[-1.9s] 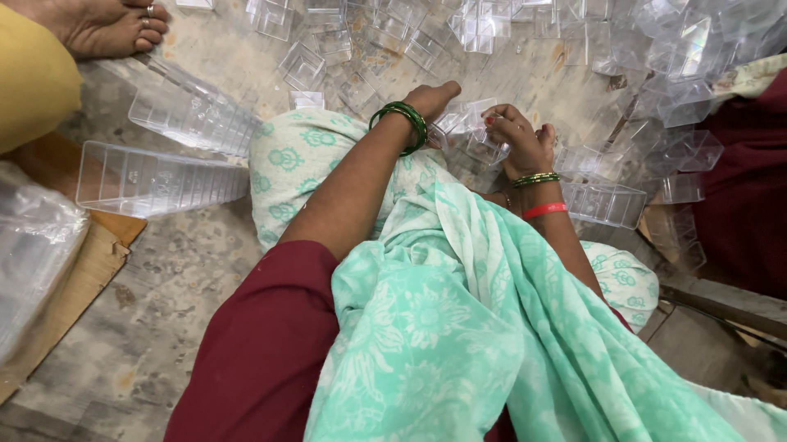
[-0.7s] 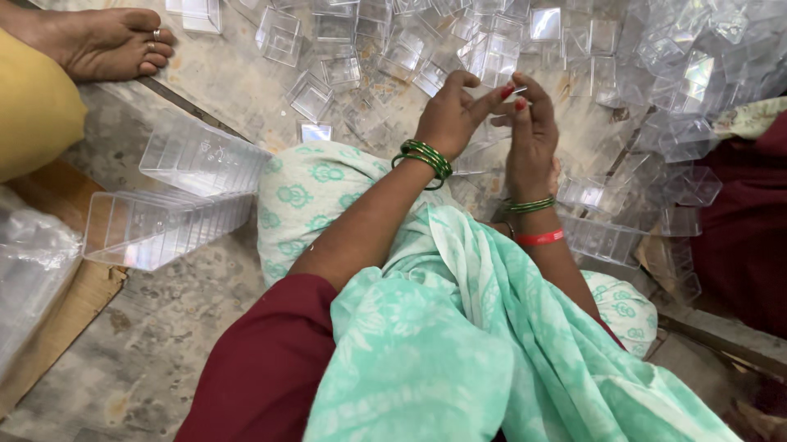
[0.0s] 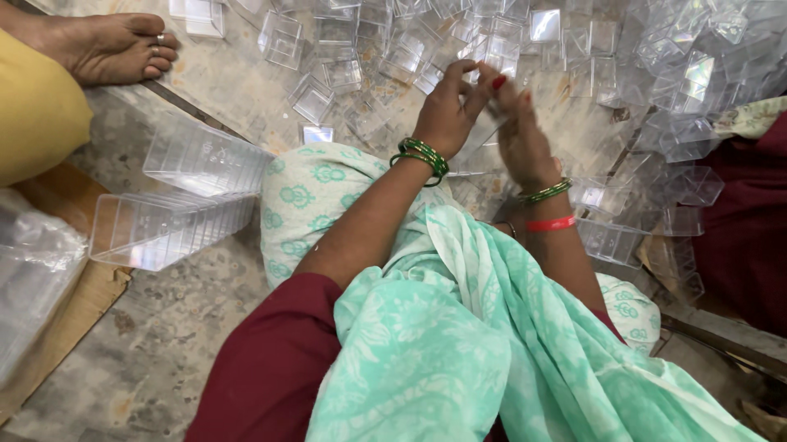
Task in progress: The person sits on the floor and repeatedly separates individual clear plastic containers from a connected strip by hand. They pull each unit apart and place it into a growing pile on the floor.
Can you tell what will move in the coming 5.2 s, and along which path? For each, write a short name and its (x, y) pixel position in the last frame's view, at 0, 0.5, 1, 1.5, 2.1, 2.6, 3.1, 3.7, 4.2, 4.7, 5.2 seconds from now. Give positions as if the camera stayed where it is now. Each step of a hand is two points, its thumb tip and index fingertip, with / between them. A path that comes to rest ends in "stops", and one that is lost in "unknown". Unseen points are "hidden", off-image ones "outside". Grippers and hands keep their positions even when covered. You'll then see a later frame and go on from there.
long stack of nested clear plastic containers: (480, 129) (461, 87) (552, 99) (553, 112) (544, 110) (542, 112) (531, 116) (441, 52) (424, 39) (455, 81) (519, 91)
left hand: (491, 83)/(473, 65) (432, 31)/(466, 33) (509, 109)/(514, 99) (514, 120)/(511, 93) (529, 154)/(528, 75) (533, 156)/(530, 71) (536, 163)/(524, 57) (412, 22)/outside (401, 36)/(382, 18) (452, 47)/(426, 13) (517, 111)/(516, 47)
right hand: (526, 92)/(486, 69) (481, 64)/(512, 13) (595, 90)/(557, 62) (571, 120)/(578, 70) (555, 140)/(584, 70) (554, 142)/(577, 82) (542, 145)/(556, 76) (539, 33)/(557, 4) (466, 11)/outside unknown

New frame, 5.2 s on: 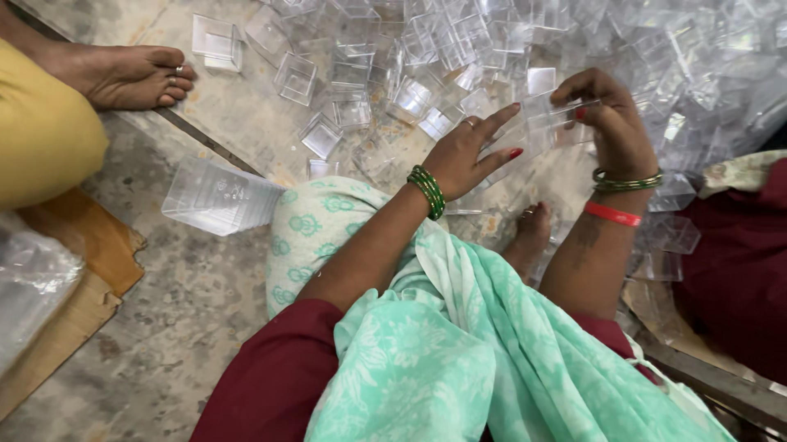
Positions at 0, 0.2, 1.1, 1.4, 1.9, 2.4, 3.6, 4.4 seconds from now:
long stack of nested clear plastic containers: (516, 138) (517, 141) (524, 155) (528, 155) (529, 159) (520, 148) (515, 154) (471, 185)
small clear plastic container: (563, 120) (565, 125) (570, 137) (573, 139) (577, 144) (583, 137) (710, 169) (600, 190)
left hand: (513, 155)/(515, 98) (515, 161)/(515, 105) (524, 175)/(520, 119) (525, 176)/(521, 118) (525, 178)/(524, 122) (530, 175)/(523, 110) (526, 179)/(542, 112) (501, 169)/(485, 133)
right hand: (587, 114)/(564, 96) (590, 118)/(564, 101) (590, 123)/(568, 116) (591, 126)/(571, 115) (596, 135)/(575, 123) (563, 151)/(587, 118) (668, 188)/(732, 152) (577, 191)/(585, 164)

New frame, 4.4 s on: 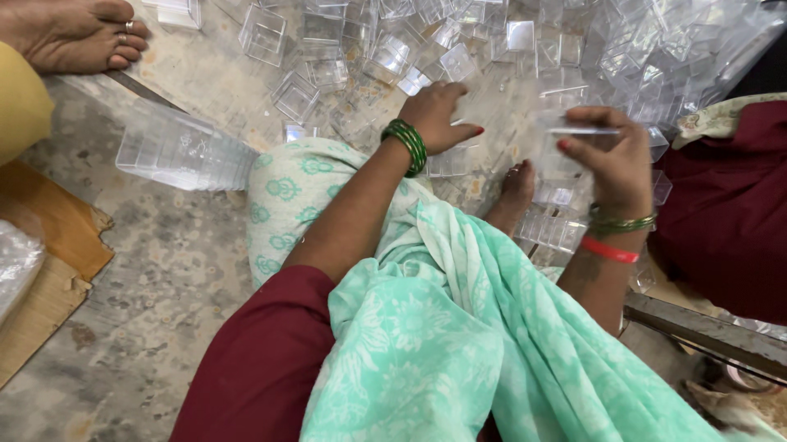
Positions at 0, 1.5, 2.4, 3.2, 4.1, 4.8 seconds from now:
long stack of nested clear plastic containers: (453, 150) (432, 156) (447, 154) (498, 119) (453, 83) (486, 79)
small clear plastic container: (580, 145) (484, 177) (470, 168) hidden hidden hidden
left hand: (482, 131)/(464, 95) (451, 119)/(428, 127) (466, 114)/(437, 106) (506, 153)/(503, 65) (447, 48)/(454, 14) (490, 95)/(481, 24)
right hand: (558, 148)/(565, 120) (488, 168)/(480, 159) (464, 194)/(474, 158) (502, 130)/(513, 91) (511, 7)/outside (527, 38)/(544, 1)

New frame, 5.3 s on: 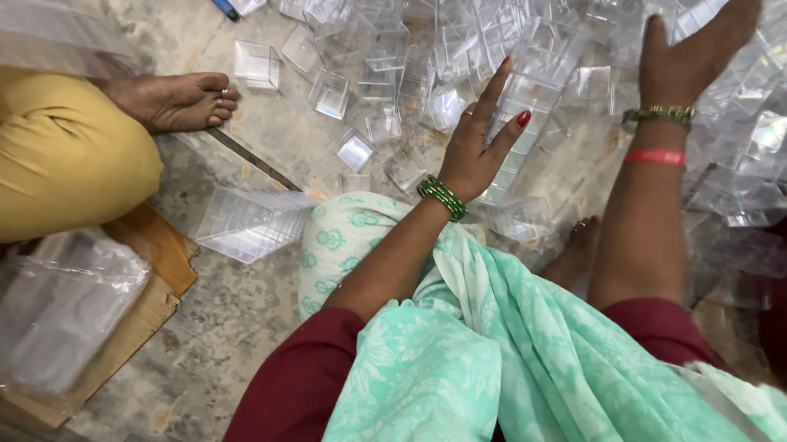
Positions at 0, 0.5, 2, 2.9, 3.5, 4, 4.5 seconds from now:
long stack of nested clear plastic containers: (526, 117) (527, 114) (581, 147) (591, 158) (593, 166) (640, 150) (645, 163)
short stack of clear plastic containers: hidden (676, 23) (720, 76) outside outside outside hidden
left hand: (527, 121)/(507, 61) (524, 118)/(503, 61) (553, 178)/(570, 108) (545, 182)/(570, 132) (547, 193)/(576, 140) (545, 190)/(571, 133) (538, 207)/(557, 125)
right hand: (650, 22)/outside (678, 32)/outside (735, 117)/(755, 42) outside (775, 118)/outside (721, 126)/outside outside

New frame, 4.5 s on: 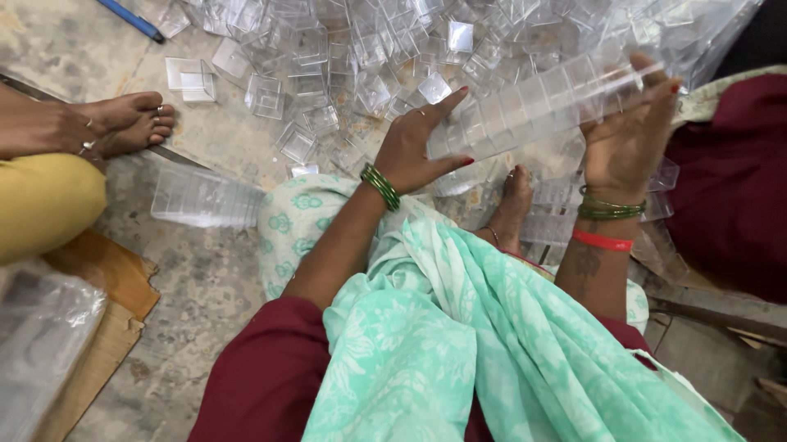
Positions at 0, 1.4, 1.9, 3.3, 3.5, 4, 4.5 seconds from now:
long stack of nested clear plastic containers: (541, 107) (487, 158) (465, 134) (461, 134) (462, 134) (494, 154) (470, 151)
left hand: (469, 165)/(467, 90) (379, 201)/(375, 157) (370, 154)/(356, 108) (355, 148)/(359, 112) (354, 146)/(360, 114) (385, 179)/(369, 138) (340, 141)/(345, 119)
right hand: (672, 91)/(638, 64) (639, 140)/(602, 111) (598, 131)/(569, 115) (593, 133)/(558, 112) (594, 133)/(558, 111) (646, 140)/(596, 105) (616, 139)/(590, 106)

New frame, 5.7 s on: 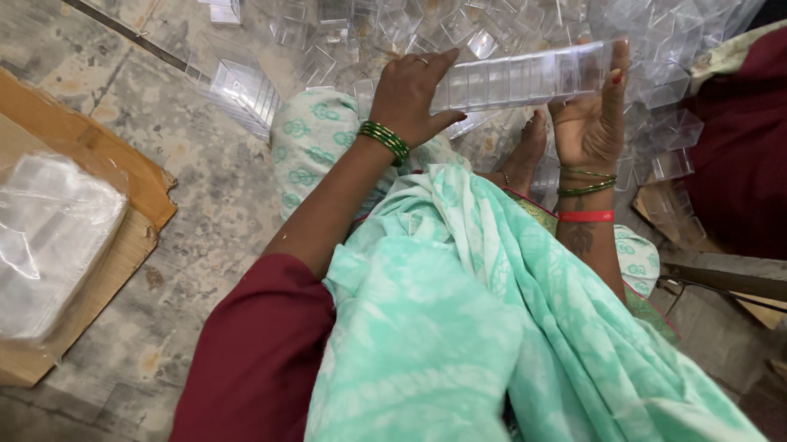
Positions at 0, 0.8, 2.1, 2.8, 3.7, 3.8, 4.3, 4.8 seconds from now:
long stack of nested clear plastic containers: (492, 83) (512, 67) (541, 68) (480, 74) (540, 37) (541, 38) (530, 47) (552, 29)
left hand: (461, 119)/(454, 52) (462, 107)/(449, 52) (451, 88)/(425, 33) (446, 76)/(412, 20) (469, 113)/(444, 49) (471, 114)/(446, 50) (466, 109)/(435, 51) unknown
right hand: (619, 81)/(619, 41) (498, 89)/(499, 73) (513, 119)/(532, 92) (458, 145)/(489, 122) (497, 80)/(506, 54) (496, 81)/(506, 53) (467, 96)/(483, 58) (455, 124)/(467, 83)

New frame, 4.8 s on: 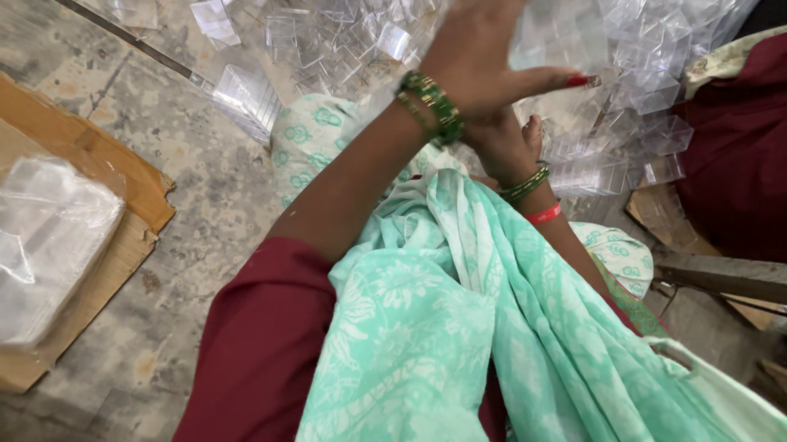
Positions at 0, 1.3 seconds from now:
long stack of nested clear plastic containers: (547, 37) (525, 43)
right hand: (453, 128)/(464, 88) (498, 105)/(525, 93)

